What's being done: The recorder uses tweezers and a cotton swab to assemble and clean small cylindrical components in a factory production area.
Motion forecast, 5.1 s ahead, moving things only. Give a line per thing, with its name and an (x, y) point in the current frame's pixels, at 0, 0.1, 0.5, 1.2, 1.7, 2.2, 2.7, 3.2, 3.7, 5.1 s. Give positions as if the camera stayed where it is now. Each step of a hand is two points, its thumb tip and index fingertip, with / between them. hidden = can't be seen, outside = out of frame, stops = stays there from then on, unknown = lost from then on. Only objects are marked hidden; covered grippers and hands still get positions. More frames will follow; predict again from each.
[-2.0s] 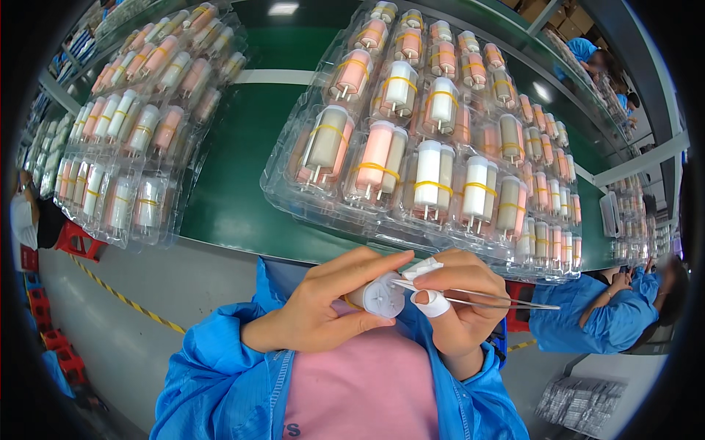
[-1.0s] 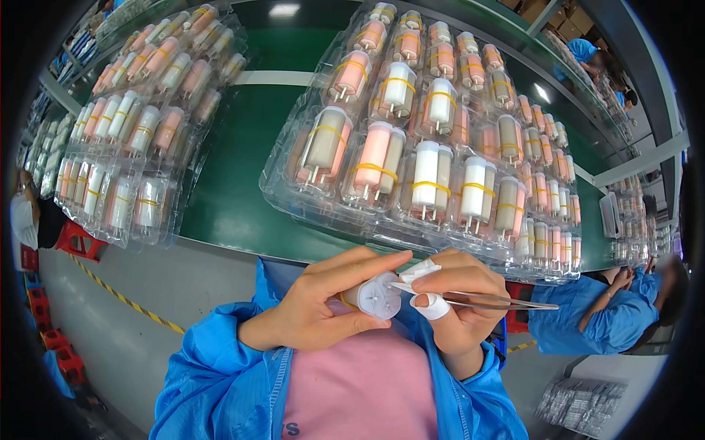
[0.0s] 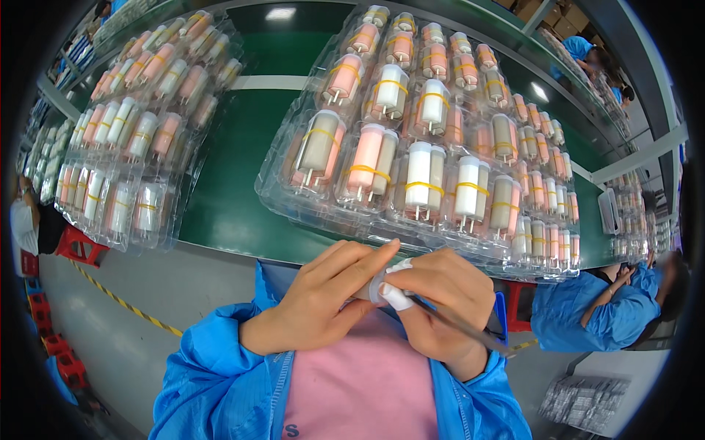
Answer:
rubber-banded bundle of cylindrical components: (372, 288) (366, 285) (368, 294) (365, 299) (367, 301) (368, 302) (367, 298) (368, 291) (363, 291) (369, 287)
metal tweezers: (452, 320) (451, 317) (479, 295) (476, 297) (469, 310) (468, 308) (464, 302) (462, 303) (473, 296) (455, 309)
left hand: (377, 303)/(394, 242) (377, 308)/(394, 244) (383, 329)/(402, 257) (381, 334)/(397, 281) (383, 340)/(398, 278) (384, 338)/(406, 263) (384, 336)/(402, 260) (382, 332)/(394, 250) (378, 320)/(374, 264) (378, 307)/(386, 252)
right hand: (393, 290)/(395, 273) (396, 288)/(400, 271) (415, 294)/(427, 274) (415, 306)/(429, 273) (401, 309)/(411, 286) (399, 306)/(409, 285) (400, 298)/(405, 281) (403, 303)/(413, 278) (425, 296)/(426, 278) (393, 303)/(398, 291)

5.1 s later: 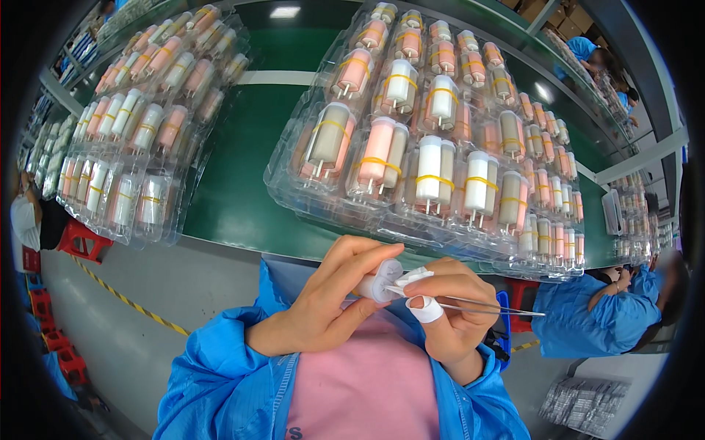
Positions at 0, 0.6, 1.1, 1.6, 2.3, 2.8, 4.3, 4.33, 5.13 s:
metal tweezers: (466, 304) (464, 302) (463, 305) (470, 290) (468, 302) (469, 296) (479, 293) (479, 294) (490, 275)
left hand: (387, 302)/(396, 245) (368, 288)/(395, 244) (376, 296)/(396, 243) (365, 283)/(396, 239) (377, 295)/(400, 241) (369, 292)/(396, 240) (387, 318)/(404, 251) stops
right hand: (403, 297)/(409, 285) (397, 291)/(400, 278) (398, 294)/(405, 282) (399, 286)/(401, 273) (403, 297)/(408, 283) (405, 291)/(409, 276) (415, 289)/(420, 278) (415, 289)/(420, 278) (424, 278)/(431, 261)

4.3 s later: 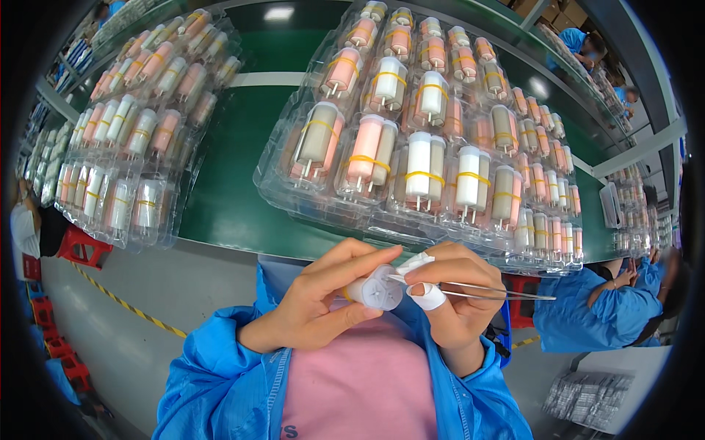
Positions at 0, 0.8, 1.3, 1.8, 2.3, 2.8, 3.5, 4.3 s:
rubber-banded bundle of cylindrical components: (374, 288) (371, 285) (371, 286) (372, 286) (360, 284) (374, 274) (375, 277) (378, 282)
metal tweezers: (471, 290) (483, 271) (469, 288) (466, 294) (475, 274) (470, 290) (462, 297) (466, 300)
left hand: (380, 317)/(394, 249) (378, 314)/(390, 245) (377, 316)/(390, 248) (373, 303)/(389, 246) (380, 304)/(379, 239) (376, 296)/(390, 235) (372, 297)/(390, 238) (372, 301)/(390, 244)
right hand: (406, 287)/(411, 275) (415, 275)/(422, 258) (402, 282)/(406, 267) (397, 283)/(403, 270) (426, 271)/(434, 249) (415, 291)/(424, 264) (400, 293)/(408, 275) (401, 296)/(410, 279)

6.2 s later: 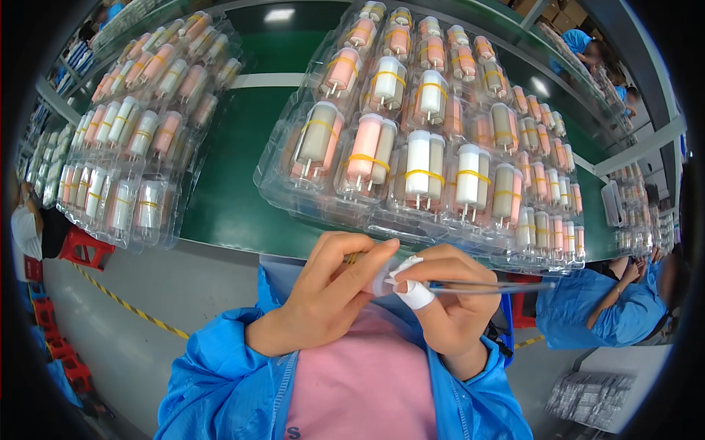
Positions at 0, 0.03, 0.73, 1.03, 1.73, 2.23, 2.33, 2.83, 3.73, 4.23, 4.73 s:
metal tweezers: (471, 287) (471, 284) (466, 296) (461, 304) (470, 277) (469, 288) (478, 279) (475, 281) (462, 287) (474, 281) (471, 287)
left hand: (366, 292)/(391, 242) (365, 289)/(392, 241) (372, 289)/(392, 237) (372, 288)/(392, 236) (360, 289)/(384, 239) (363, 287)/(385, 237) (372, 298)/(389, 240) (383, 314)/(395, 244) (373, 297)/(394, 241) (378, 311)/(393, 244) (378, 310)/(393, 244)
right hand: (397, 284)/(400, 272) (398, 283)/(400, 271) (392, 293)/(404, 277) (387, 293)/(396, 277) (405, 284)/(411, 271) (400, 291)/(411, 274) (411, 286)/(421, 267) (409, 280)/(417, 264) (399, 273)/(399, 261) (408, 278)/(414, 264) (401, 279)/(407, 265)

